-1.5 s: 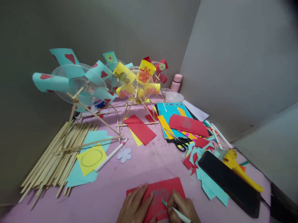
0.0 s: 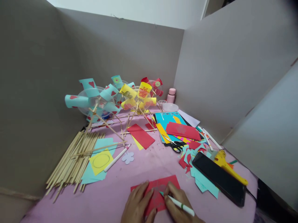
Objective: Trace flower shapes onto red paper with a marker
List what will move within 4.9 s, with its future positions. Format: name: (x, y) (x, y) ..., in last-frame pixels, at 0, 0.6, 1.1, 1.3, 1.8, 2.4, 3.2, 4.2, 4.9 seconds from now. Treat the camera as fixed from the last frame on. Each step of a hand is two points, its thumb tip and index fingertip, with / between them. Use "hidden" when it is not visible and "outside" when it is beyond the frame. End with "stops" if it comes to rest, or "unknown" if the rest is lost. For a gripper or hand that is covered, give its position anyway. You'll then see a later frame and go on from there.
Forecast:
white marker with green tip: (177, 203) (177, 204) (178, 205) (176, 205) (179, 204) (180, 201) (177, 214) (173, 214) (176, 216)
right hand: (165, 197)/(167, 201) (166, 200)/(168, 204) (165, 198)/(167, 203) (164, 199)/(167, 203) (166, 199)/(167, 205) (167, 194)/(168, 200) (164, 205)/(166, 207) (162, 206)/(163, 209) (165, 210)/(166, 213)

